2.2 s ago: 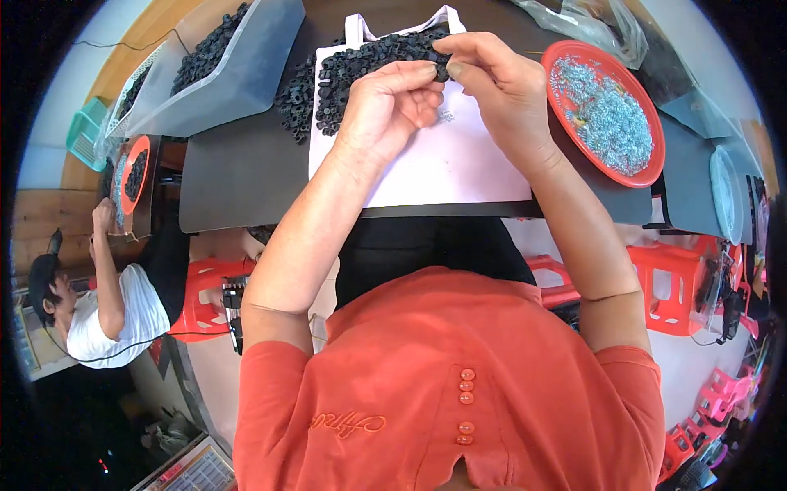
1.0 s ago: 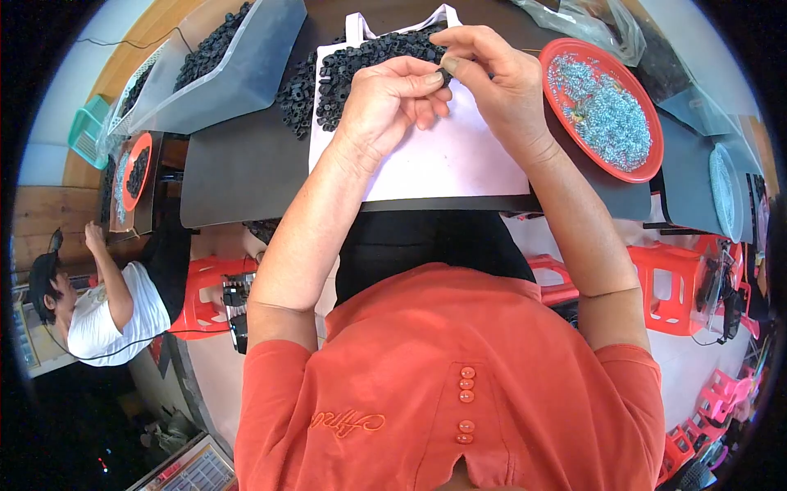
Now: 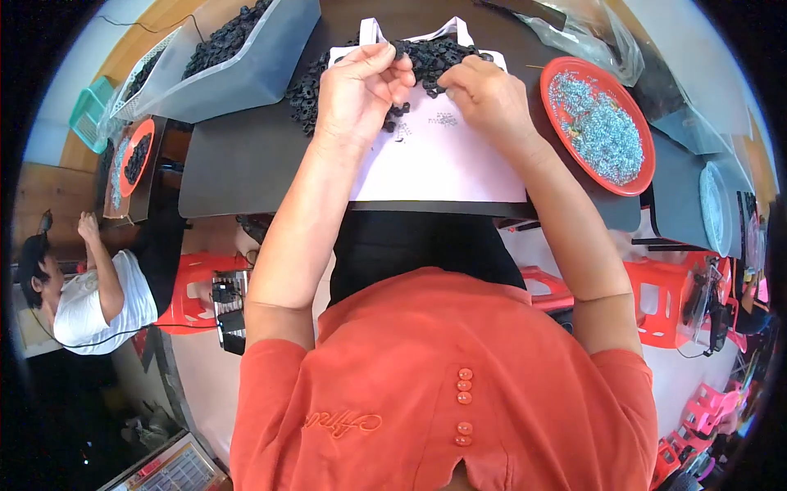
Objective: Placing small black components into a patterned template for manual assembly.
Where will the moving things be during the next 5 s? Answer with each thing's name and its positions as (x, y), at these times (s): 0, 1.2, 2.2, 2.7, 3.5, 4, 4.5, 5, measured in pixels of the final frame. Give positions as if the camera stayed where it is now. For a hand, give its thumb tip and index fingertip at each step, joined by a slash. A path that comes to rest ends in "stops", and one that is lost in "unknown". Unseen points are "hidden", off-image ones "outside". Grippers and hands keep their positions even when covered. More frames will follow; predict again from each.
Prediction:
round black plastic component: (397, 50) (384, 70) (373, 52) (409, 39) (418, 46) (447, 58) stops
left hand: (384, 49)/(393, 51) (371, 68)/(376, 69) (369, 50)/(373, 49) (401, 36)/(406, 38) (411, 45)/(413, 42) (437, 55)/(443, 51) stops
right hand: (453, 88)/(445, 82) (421, 107)/(418, 97) (411, 91)/(407, 83) (406, 91)/(398, 87) (424, 73)/(421, 71) (458, 38)/(447, 40) (452, 42)/(445, 48) (453, 44)/(443, 45)

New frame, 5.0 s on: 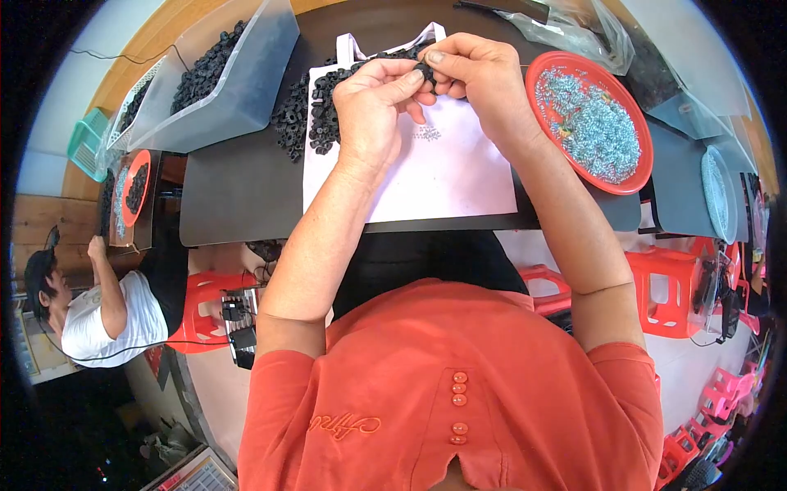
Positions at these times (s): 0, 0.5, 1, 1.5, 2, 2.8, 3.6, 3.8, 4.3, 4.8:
round black plastic component: (424, 72) (423, 76) (424, 75) (428, 78) (427, 80) (424, 81) (427, 78) (425, 79) (421, 67) (444, 76)
left hand: (416, 69)/(422, 69) (413, 72)/(416, 70) (413, 73)/(415, 71) (425, 81)/(429, 78) (426, 84)/(429, 80) (416, 82)/(416, 81) (419, 74)/(423, 82) (414, 70)/(421, 81) (386, 51)/(416, 63) (431, 71)/(436, 76)
right hand: (431, 54)/(421, 57) (430, 62)/(428, 68) (435, 64)/(428, 66) (441, 68)/(436, 70) (436, 73)/(439, 74) (430, 79)/(434, 76) (418, 89)/(435, 76) (414, 94)/(435, 84) (419, 81)/(432, 61) (428, 83)/(438, 67)

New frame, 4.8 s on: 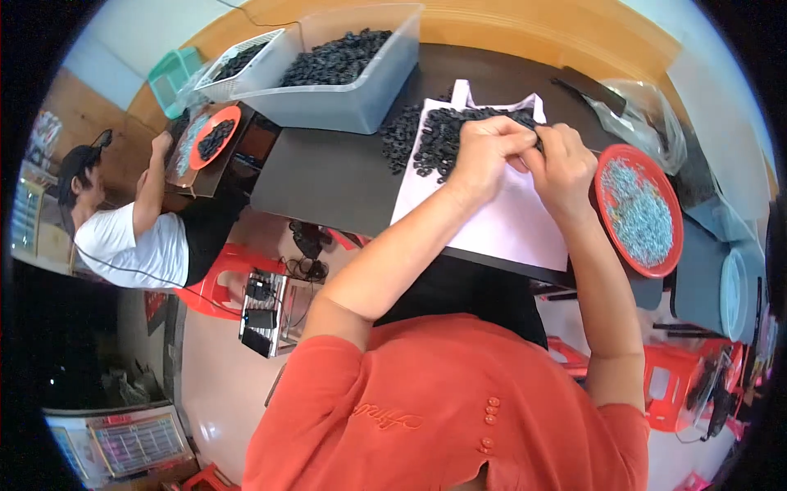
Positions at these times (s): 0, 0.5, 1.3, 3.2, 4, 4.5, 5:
left hand: (529, 135)/(531, 140) (342, 16)/(339, 13) (454, 145)/(454, 138) (497, 142)/(497, 144) (502, 149)/(506, 145) stops
right hand: (524, 144)/(537, 133) (527, 118)/(534, 93) (521, 142)/(524, 138) (523, 135)/(520, 135) (522, 139)/(516, 133) (517, 142)/(512, 138) (515, 142)/(512, 139)

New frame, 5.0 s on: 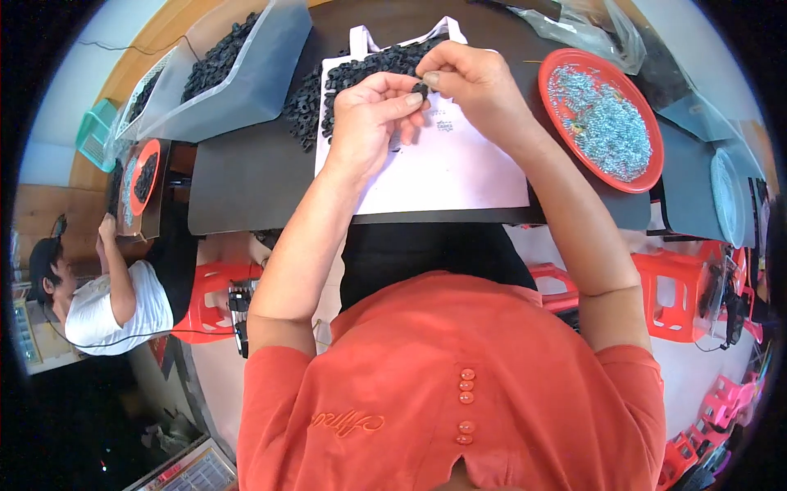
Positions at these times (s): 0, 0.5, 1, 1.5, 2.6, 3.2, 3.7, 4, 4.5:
round black plastic component: (421, 90) (412, 97) (412, 91) (378, 70) (346, 65) (350, 66) (358, 63) stops
small black plastic insert: hidden hidden hidden hidden (388, 142) (395, 144) (399, 143) (401, 142) (406, 141)
left hand: (419, 96)/(421, 87) (410, 96)/(411, 90) (407, 90)/(411, 87) (369, 73)/(379, 69) (335, 68)/(343, 66) (339, 68)/(346, 65) (351, 68)/(358, 62) (356, 71)/(362, 64) (349, 70)/(357, 64)
right hand: (430, 77)/(426, 75) (421, 82)/(419, 78) (425, 83)/(418, 76) (432, 81)/(429, 65) (411, 138)/(407, 127) (410, 146)/(404, 136) (409, 149)/(412, 143) (405, 153)/(407, 148) (413, 139)/(404, 137)

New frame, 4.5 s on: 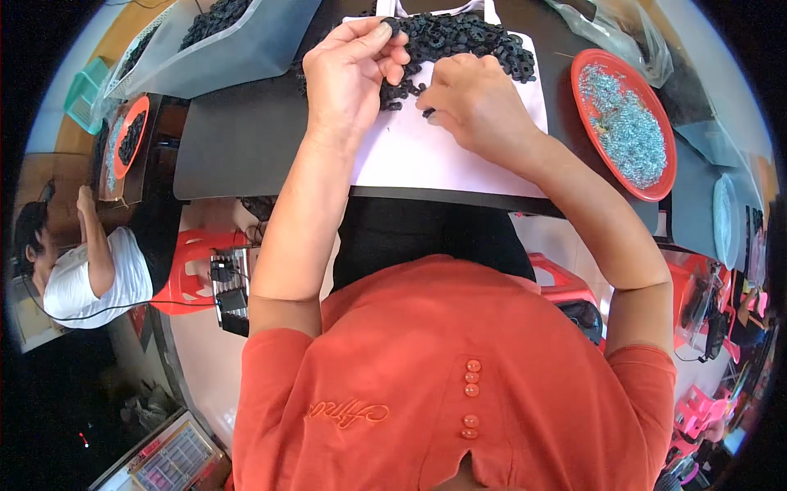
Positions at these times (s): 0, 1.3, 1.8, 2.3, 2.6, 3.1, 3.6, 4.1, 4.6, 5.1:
round black plastic component: (391, 26) (431, 39) (445, 57) (446, 60) (444, 67) (449, 60) (444, 62) stops
small black plastic insert: (429, 113) (456, 140) (469, 76) (453, 55) (451, 62) (457, 57) (451, 59) hidden hidden hidden
left hand: (380, 28)/(389, 24) (422, 40)/(427, 36) (444, 59)/(444, 53) (446, 64)/(446, 61) (446, 71)/(445, 65) (449, 66)/(447, 57) (446, 70)/(444, 63) stops
right hand: (437, 112)/(428, 109) (476, 150)/(473, 142) (478, 84)/(478, 80) (465, 56)/(455, 53) (459, 64)/(453, 59) (466, 55)/(457, 52) (461, 55)/(453, 54) (458, 60)/(459, 64) (457, 60)/(451, 63) (456, 57)/(450, 60)

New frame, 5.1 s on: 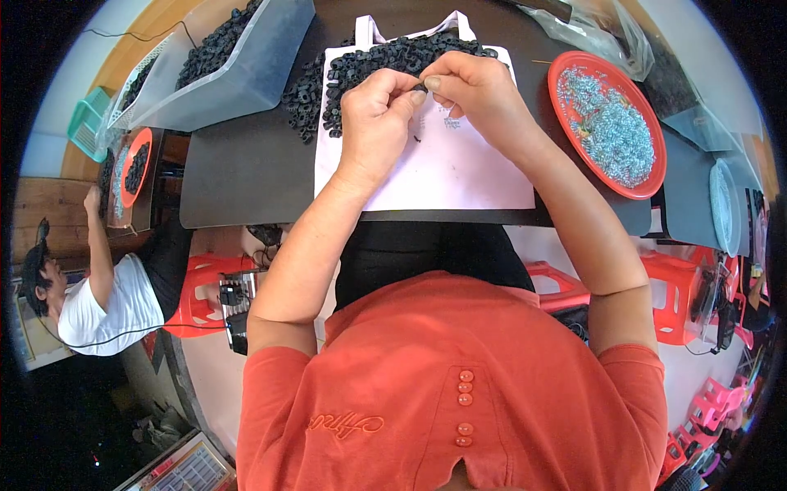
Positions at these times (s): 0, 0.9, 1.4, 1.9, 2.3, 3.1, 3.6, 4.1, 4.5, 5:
right hand: (432, 79)/(428, 82) (439, 85)/(435, 81) (436, 91)/(438, 87) (439, 87)/(435, 82) (438, 90)/(435, 83) (432, 95)/(433, 85) (440, 88)/(433, 78) (434, 82)/(431, 73) stops

